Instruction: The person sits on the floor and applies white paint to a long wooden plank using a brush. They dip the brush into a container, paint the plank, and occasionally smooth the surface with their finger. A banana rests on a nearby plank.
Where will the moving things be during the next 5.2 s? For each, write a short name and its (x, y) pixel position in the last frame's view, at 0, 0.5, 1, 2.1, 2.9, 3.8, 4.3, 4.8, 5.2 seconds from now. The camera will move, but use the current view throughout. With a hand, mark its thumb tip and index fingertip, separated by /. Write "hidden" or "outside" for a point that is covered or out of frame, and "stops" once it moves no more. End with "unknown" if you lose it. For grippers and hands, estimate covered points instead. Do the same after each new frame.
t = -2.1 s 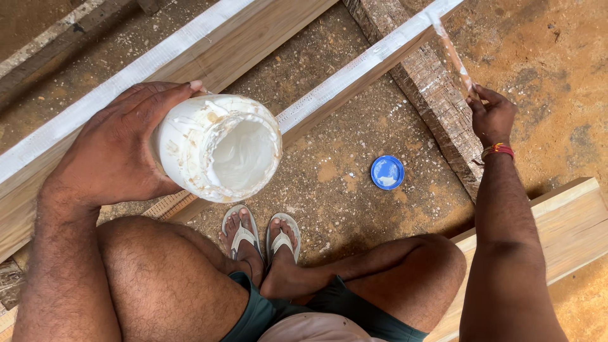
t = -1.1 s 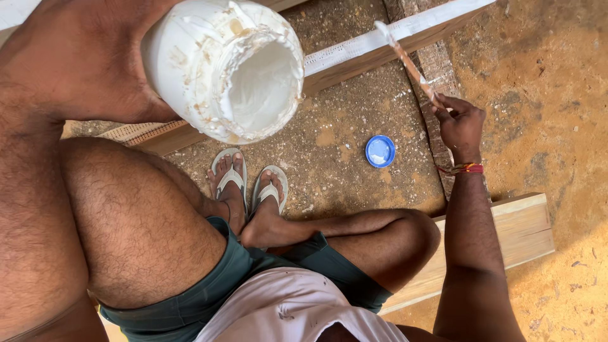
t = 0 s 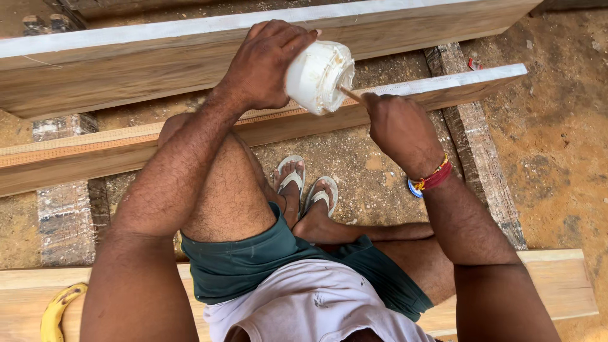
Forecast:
white plastic jar: (320, 77) (303, 83) (289, 67) (237, 71) (236, 73) (236, 85) (236, 91) (236, 87) (236, 83)
wooden spreading stick: (351, 95) (373, 122) (362, 145) (422, 115) (405, 113) (342, 122) (380, 117) (349, 118) (382, 119)
left hand: (292, 92)/(315, 34) (289, 107)/(284, 53) (292, 106)/(254, 48) (258, 109)/(199, 57) (257, 110)/(195, 60) (244, 111)/(196, 77) (240, 113)/(193, 84) unknown
right hand: (377, 107)/(370, 98) (408, 142)/(403, 154) (402, 178)/(391, 178) (440, 152)/(445, 144) (428, 151)/(432, 142) (375, 157)/(375, 147) (391, 161)/(390, 153) (364, 168)/(363, 158) (378, 166)/(384, 155)

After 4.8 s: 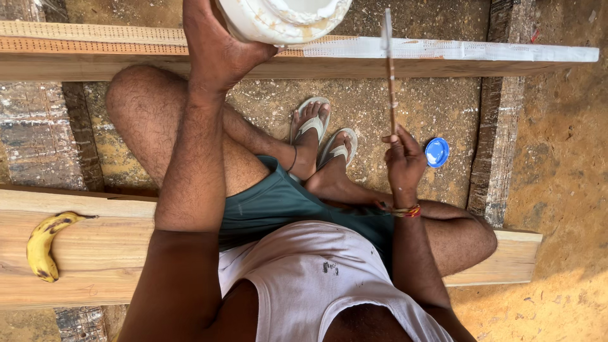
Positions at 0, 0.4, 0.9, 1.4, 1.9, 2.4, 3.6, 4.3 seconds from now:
white plastic jar: (287, 4) outside outside outside outside outside outside outside
wooden spreading stick: (391, 76) (419, 83) (444, 98) (461, 100) (457, 93) (465, 82) (479, 84) (453, 103)
right hand: (392, 137)/(393, 126) (399, 135)/(409, 125) (442, 144)/(451, 135) (447, 143)/(455, 136) (453, 138)/(459, 132) (451, 127)/(461, 120) (470, 127)/(478, 121) (456, 149)/(462, 142)

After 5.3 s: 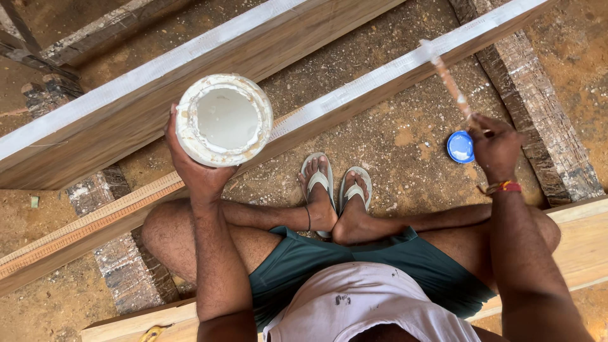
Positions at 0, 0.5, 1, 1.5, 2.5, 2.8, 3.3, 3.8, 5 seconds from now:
wooden spreading stick: (450, 84) (392, 109) (374, 120) (391, 96) (399, 100) (400, 114) (423, 86) (401, 92) (452, 75)
right hand: (470, 128)/(474, 118) (422, 146)/(424, 135) (405, 152)/(407, 140) (426, 131)/(421, 128) (431, 143)/(428, 136) (434, 148)/(434, 145) (434, 136)/(426, 131) (417, 135)/(410, 131) (462, 123)/(468, 111)

